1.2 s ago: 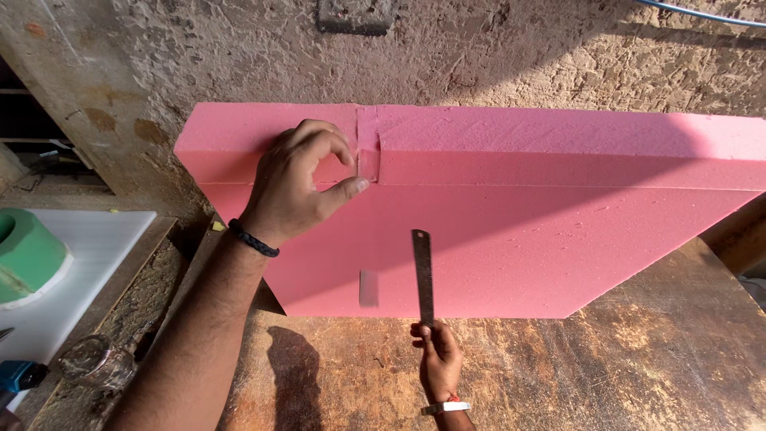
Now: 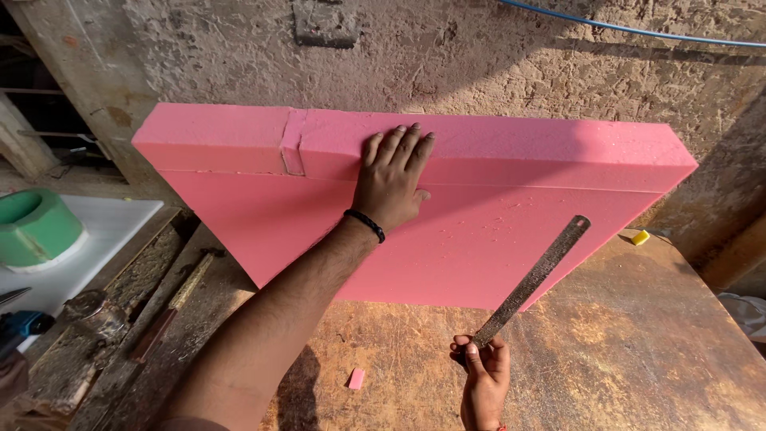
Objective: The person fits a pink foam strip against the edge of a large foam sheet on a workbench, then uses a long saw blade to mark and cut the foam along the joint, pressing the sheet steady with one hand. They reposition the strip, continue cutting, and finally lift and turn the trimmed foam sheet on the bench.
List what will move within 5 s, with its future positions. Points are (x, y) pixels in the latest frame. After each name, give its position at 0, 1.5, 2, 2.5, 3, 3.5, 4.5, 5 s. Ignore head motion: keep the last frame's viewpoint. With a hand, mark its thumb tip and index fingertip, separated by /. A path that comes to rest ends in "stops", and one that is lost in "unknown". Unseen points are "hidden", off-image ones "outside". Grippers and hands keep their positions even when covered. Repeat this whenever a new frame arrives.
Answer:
large pink foam sheet: (409, 210) (420, 370) (401, 370) (382, 391) (364, 385) (380, 403) (352, 377) (352, 377)
long metal saw blade: (527, 287) outside outside outside outside outside outside (240, 359)
left hand: (427, 194)/(428, 135) outside outside outside outside outside outside outside
right hand: (475, 348)/(481, 339) outside outside outside outside outside outside (211, 427)/(212, 429)

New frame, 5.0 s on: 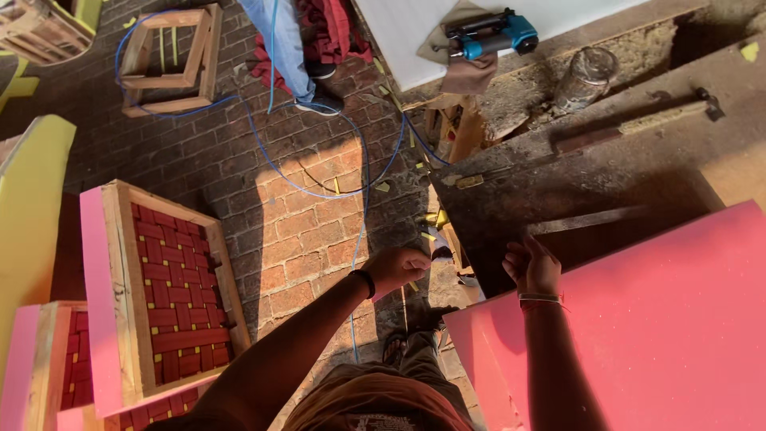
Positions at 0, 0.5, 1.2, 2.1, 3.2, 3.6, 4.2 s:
large pink foam sheet: (658, 347) (658, 347) (658, 347) (683, 417) outside outside outside
left hand: (423, 274)/(428, 262) (419, 284)/(420, 269) (415, 333)/(420, 320) (483, 307)/(498, 300) outside outside outside
right hand: (526, 239)/(522, 238) (496, 238)/(494, 235) (485, 358)/(488, 351) outside unknown

